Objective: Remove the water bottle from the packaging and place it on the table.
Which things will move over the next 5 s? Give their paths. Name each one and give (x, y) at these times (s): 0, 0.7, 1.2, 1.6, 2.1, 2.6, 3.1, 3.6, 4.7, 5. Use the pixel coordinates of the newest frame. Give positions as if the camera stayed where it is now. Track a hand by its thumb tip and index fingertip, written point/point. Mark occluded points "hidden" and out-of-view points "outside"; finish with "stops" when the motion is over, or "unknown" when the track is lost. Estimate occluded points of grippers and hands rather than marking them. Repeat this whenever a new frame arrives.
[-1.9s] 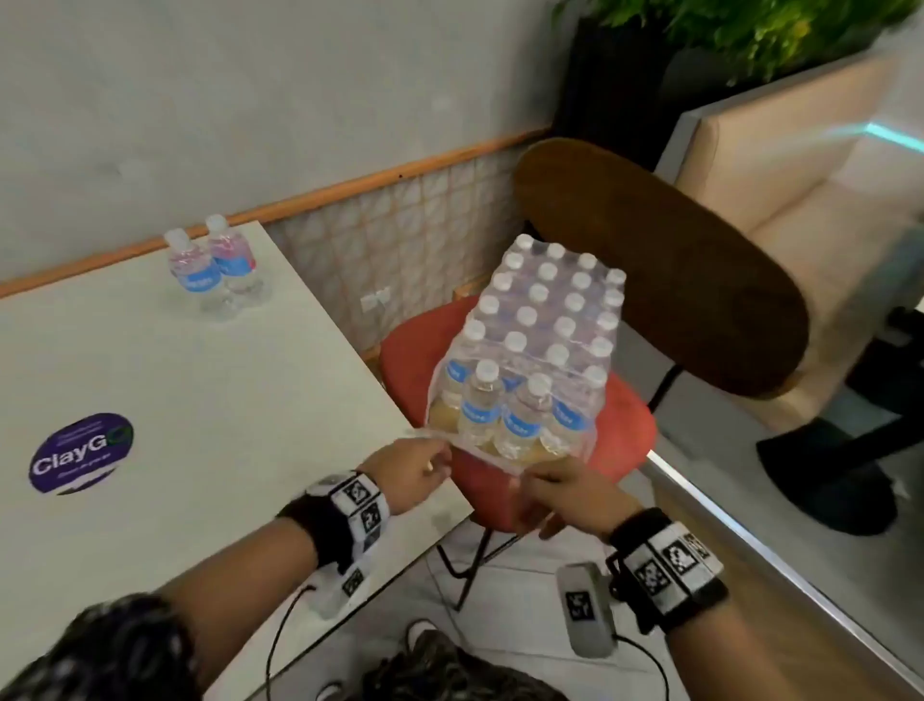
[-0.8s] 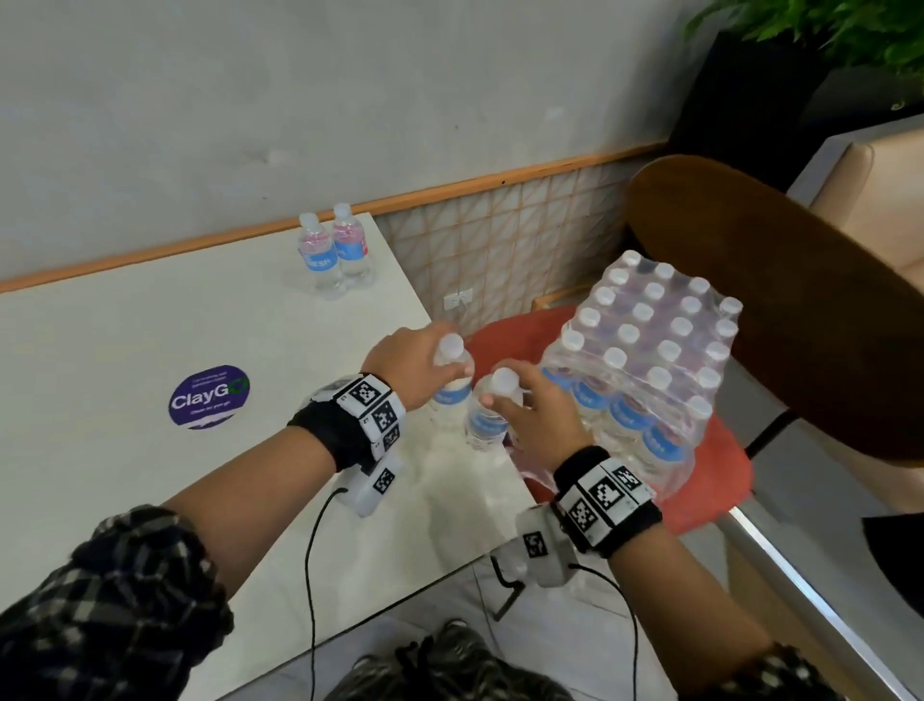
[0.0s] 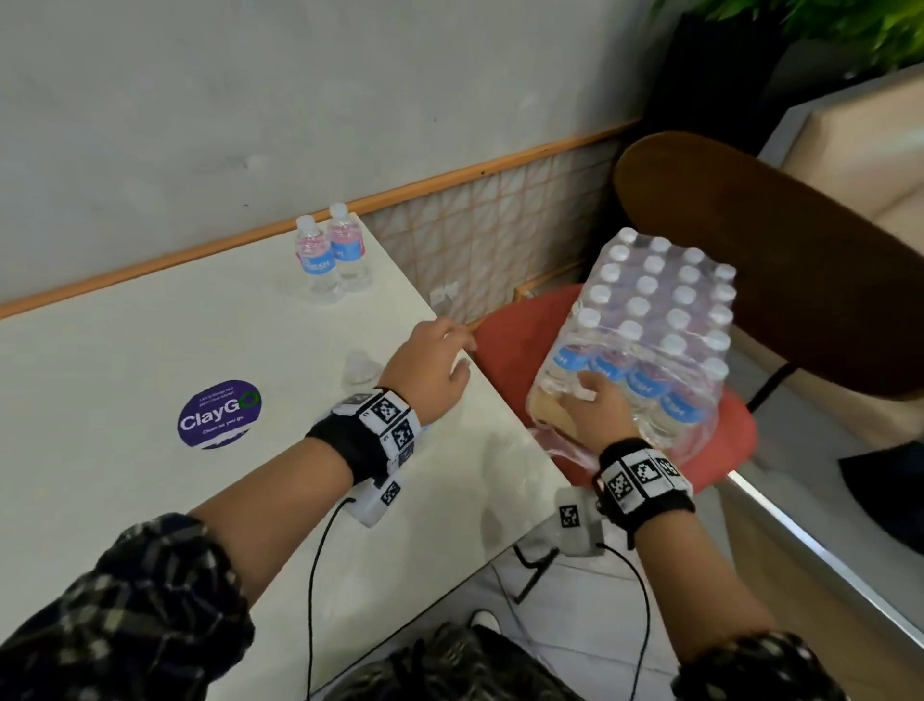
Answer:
small water bottle: (377, 414) (302, 430) stops
small water bottle: hidden (604, 373) (510, 412) (455, 415) (451, 412) (409, 409) (424, 389) stops
small water bottle: hidden hidden (658, 363) (618, 367) (489, 383) (425, 372) (423, 364) (421, 355) stops
small water bottle: hidden hidden hidden hidden hidden hidden hidden (587, 374) (522, 406) (466, 426)
small water bottle: hidden hidden hidden hidden hidden hidden hidden hidden (595, 391) (494, 400)
left hand: (462, 359)/(471, 345) (613, 389)/(620, 346) (533, 415)/(533, 388) (472, 416)/(456, 373) (409, 374)/(390, 345) (380, 375)/(384, 328) (445, 365)/(443, 347) (542, 373)/(545, 343) (520, 401)/(524, 384) (453, 423)/(470, 403)
right hand: (563, 395)/(579, 374) (601, 373)/(603, 353) (624, 368)/(666, 359) (595, 365)/(611, 355) (471, 380)/(492, 362) (406, 381)/(422, 362) (565, 382)/(565, 388) (571, 351)/(580, 357) (564, 410)/(583, 399) (474, 429)/(486, 398)

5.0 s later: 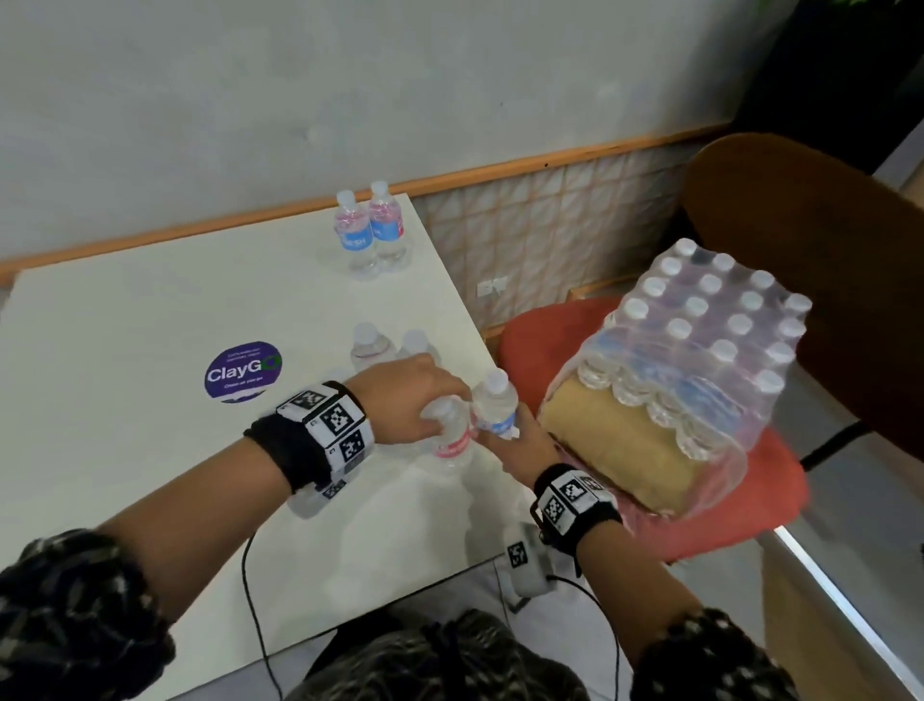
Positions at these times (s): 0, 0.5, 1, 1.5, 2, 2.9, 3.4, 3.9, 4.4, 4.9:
small water bottle: (449, 428) (410, 438) (346, 437) stops
small water bottle: (495, 405) (447, 404) (399, 402) (394, 404) stops
small water bottle: hidden hidden hidden hidden (605, 394) (447, 407) hidden hidden hidden hidden
small water bottle: hidden hidden hidden hidden hidden (607, 395) (472, 399) (460, 420) (457, 419) (440, 424)
small water bottle: hidden hidden hidden hidden hidden hidden (610, 356) (616, 356) (575, 407) (497, 406)
left hand: (443, 422)/(467, 404) (392, 359)/(391, 329) (388, 357)/(385, 320) (447, 377)/(447, 347) (580, 421)/(596, 368) (466, 407)/(476, 371) (486, 406)/(497, 360) (487, 403)/(487, 386) (486, 398)/(498, 365) (510, 408)/(502, 370)
right hand: (472, 431)/(493, 401) (394, 472)/(451, 386) (373, 469)/(412, 388) (634, 377)/(639, 382) (612, 376)/(615, 389) (609, 371)/(613, 379) (494, 401)/(485, 379) (640, 346)/(650, 355) (568, 395)/(579, 380) (498, 398)/(500, 372)

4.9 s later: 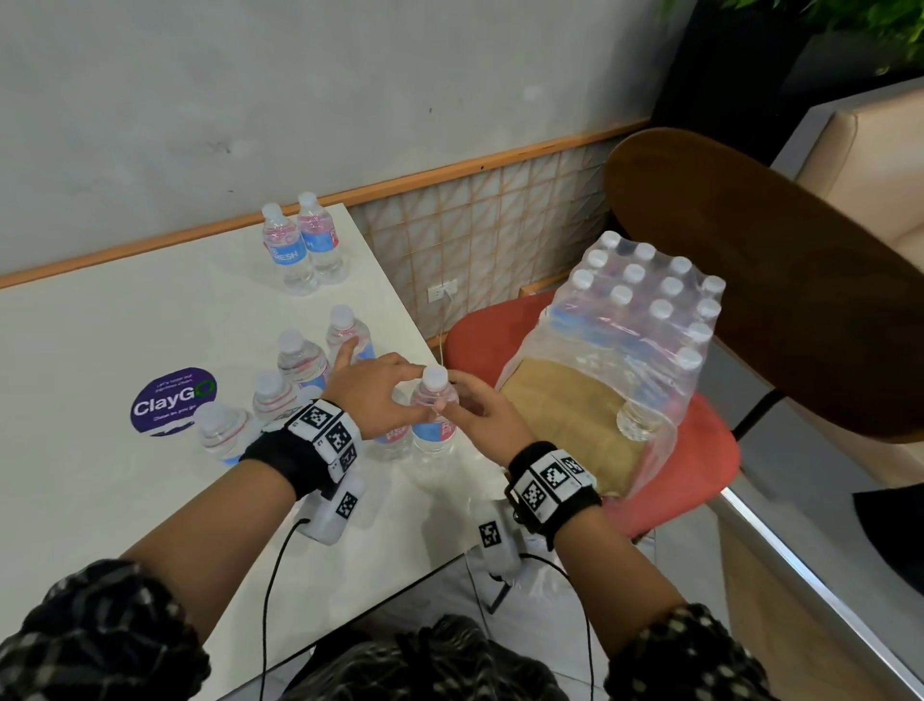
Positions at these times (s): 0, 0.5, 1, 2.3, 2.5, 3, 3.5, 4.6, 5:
small water bottle: (225, 432) (225, 432) (225, 432) hidden hidden (200, 492) (70, 483) (21, 471) (18, 464)
small water bottle: (279, 458) (279, 458) (279, 458) (279, 458) (279, 458) (253, 463) (110, 426) (57, 411) (21, 392)
small water bottle: (330, 421) (330, 421) (330, 421) (330, 421) (330, 421) (330, 421) (330, 421) (136, 410) (78, 404)
small water bottle: (388, 434) (385, 423) (385, 423) (385, 423) (385, 423) (385, 423) (385, 423) (203, 403) (141, 397)
small water bottle: (433, 411) (431, 416) (428, 428) (423, 419) (412, 421) (398, 423) (326, 421) (151, 449) (112, 439)
small water bottle: (645, 408) (633, 405) (621, 402) (418, 471) (393, 469) (372, 469) (299, 471) (77, 481) (38, 495)
left hand: (446, 411)/(439, 373) (437, 415)/(434, 377) (427, 429)/(431, 388) (342, 403)/(342, 352) (285, 452)/(285, 398) (253, 445)/(249, 426) (103, 410)/(87, 394) (34, 388)/(35, 360) (17, 393)/outside
right hand: (436, 402)/(438, 376) (623, 438)/(631, 425) (611, 396)/(621, 430) (408, 524)/(447, 417) (377, 519)/(438, 413) (357, 515)/(425, 414) (298, 517)/(350, 415) (125, 503)/(220, 397) (139, 479)/(181, 397)

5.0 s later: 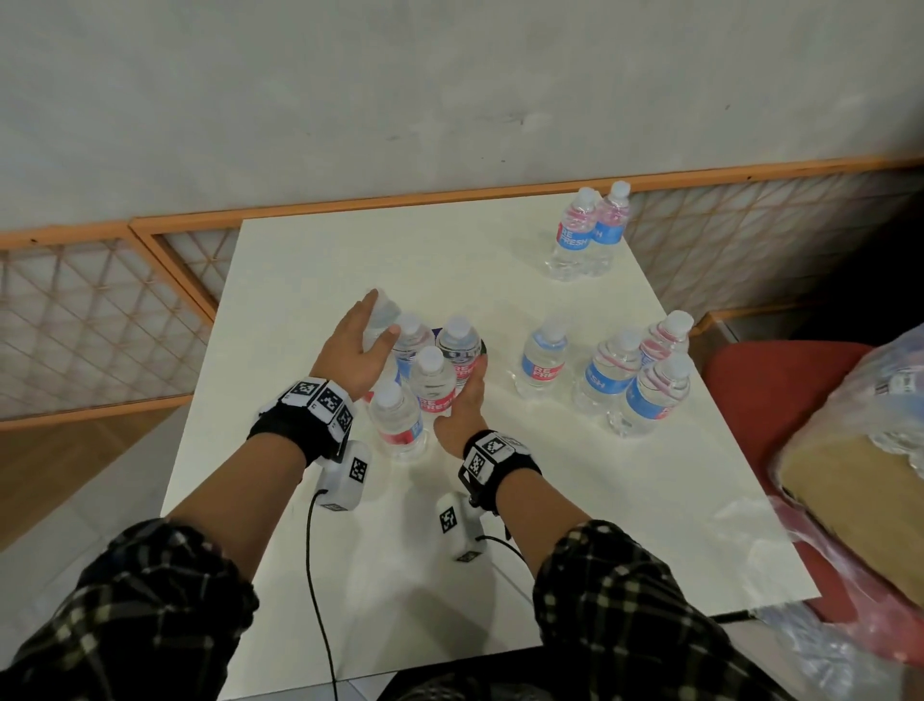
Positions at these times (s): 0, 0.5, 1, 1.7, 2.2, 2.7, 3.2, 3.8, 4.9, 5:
small water bottle: (611, 370) (611, 370) (611, 370) (573, 377) (480, 370) (470, 376) (446, 365) (442, 366) (434, 359) (426, 359)
small water bottle: (381, 386) (378, 377) (376, 369) (376, 369) (376, 369) (376, 369) (361, 370) (348, 364) (319, 344) (322, 346)
small water bottle: (543, 357) (543, 357) hidden hidden (463, 436) (450, 431) (407, 465) (403, 464) (353, 440) (353, 440)
small water bottle: (663, 343) (663, 343) (663, 343) (613, 342) (521, 356) (512, 355) (487, 352) (484, 354) (481, 351) (468, 349)
small water bottle: (654, 393) (654, 393) (654, 393) (613, 396) (509, 414) (499, 418) (443, 416) (424, 415) (379, 398) (379, 398)
small water bottle: (458, 350) (458, 325) stops
small water bottle: (433, 382) (426, 383) (426, 383) (426, 383) (426, 383) (426, 383) (401, 385) (393, 378) (359, 344) (359, 343)
small water bottle: (396, 418) (398, 417) (398, 417) (398, 417) (398, 417) (398, 417) (368, 424) (367, 422) hidden hidden
left hand: (392, 324)/(370, 289) (446, 301)/(439, 275) (642, 354)/(616, 311) (603, 356)/(577, 335) (498, 358)/(484, 333) (364, 332)/(348, 314) (362, 333)/(356, 315) (356, 348)/(333, 322) (370, 346)/(321, 308) (369, 346)/(322, 309)
right hand: (439, 422)/(481, 358) (525, 453)/(522, 426) (693, 393)/(694, 384) (638, 357)/(596, 380) (528, 359)/(529, 356) (507, 362)/(519, 361) (456, 374)/(512, 372) (377, 503)/(447, 402) (435, 393)/(495, 333) (425, 391)/(473, 335)

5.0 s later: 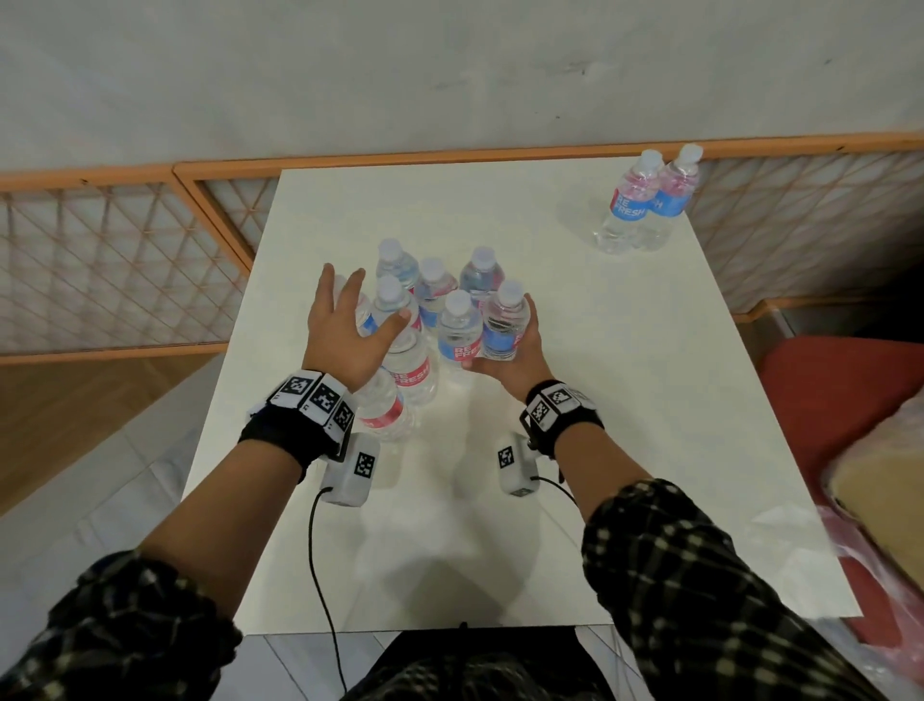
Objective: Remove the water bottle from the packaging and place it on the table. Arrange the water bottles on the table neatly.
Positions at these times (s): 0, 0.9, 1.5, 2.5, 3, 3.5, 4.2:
small water bottle: (459, 328) (430, 317) stops
small water bottle: (504, 321) (471, 307) stops
small water bottle: hidden hidden hidden outside outside outside (823, 429)
left hand: (401, 310)/(356, 268) (408, 296)/(378, 258) (863, 481)/(861, 467) outside outside outside (891, 451)/(870, 412)
right hand: (456, 361)/(510, 306) (474, 387)/(506, 337) (884, 512)/(880, 495) outside outside outside outside

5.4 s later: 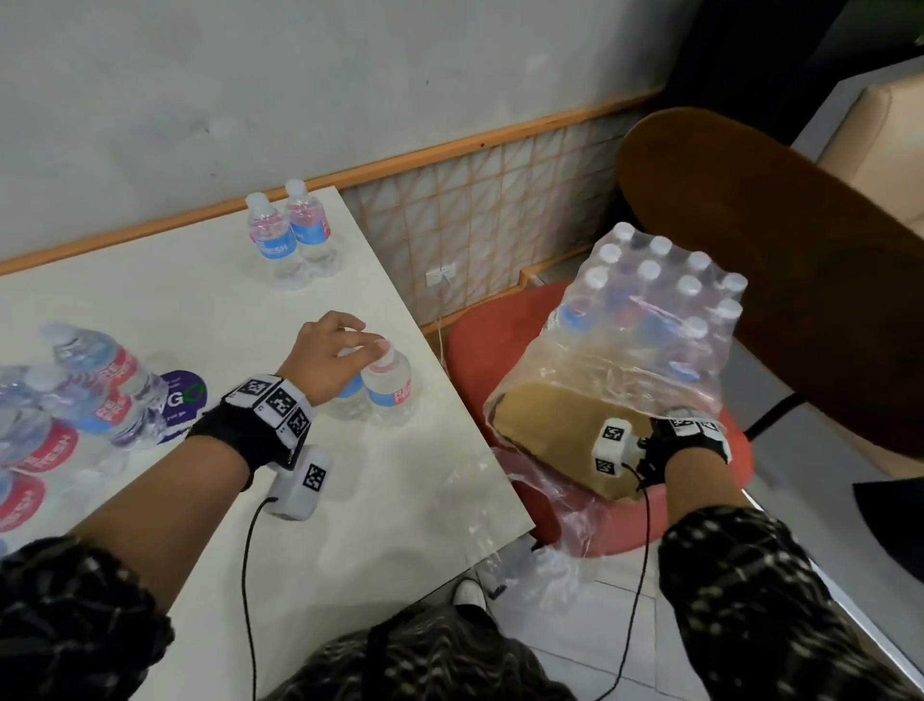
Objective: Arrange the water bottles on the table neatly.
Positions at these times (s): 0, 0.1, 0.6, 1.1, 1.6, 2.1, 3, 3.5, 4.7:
small water bottle: (346, 390) (346, 390) (346, 390) hidden hidden hidden (345, 367) (284, 379) (101, 432)
small water bottle: (387, 380) (386, 381) (384, 382) (385, 376) (388, 375) (387, 375) (387, 371) (329, 362) (118, 401)
small water bottle: (684, 361) (644, 373) (410, 440) (338, 429) (338, 429) (338, 429) (332, 432) (276, 445) (92, 506)
small water bottle: (579, 308) (579, 308) (579, 308) (579, 308) (582, 309) (555, 372) (390, 434) (330, 412) (136, 462)
left hand: (385, 343)/(391, 343) (379, 343)/(386, 342) (384, 343)/(388, 345) (384, 344)/(381, 337) (383, 342)/(381, 337) (384, 345)/(383, 337) (341, 367)/(337, 317) (265, 363)/(269, 325) outside
right hand: (642, 432)/(660, 401) (626, 450)/(637, 429) (396, 471)/(410, 415) (448, 430)/(446, 437) (591, 387)/(595, 359) (546, 368)/(557, 367) (432, 357)/(437, 370) (330, 356)/(333, 374) (87, 526)/(172, 391)

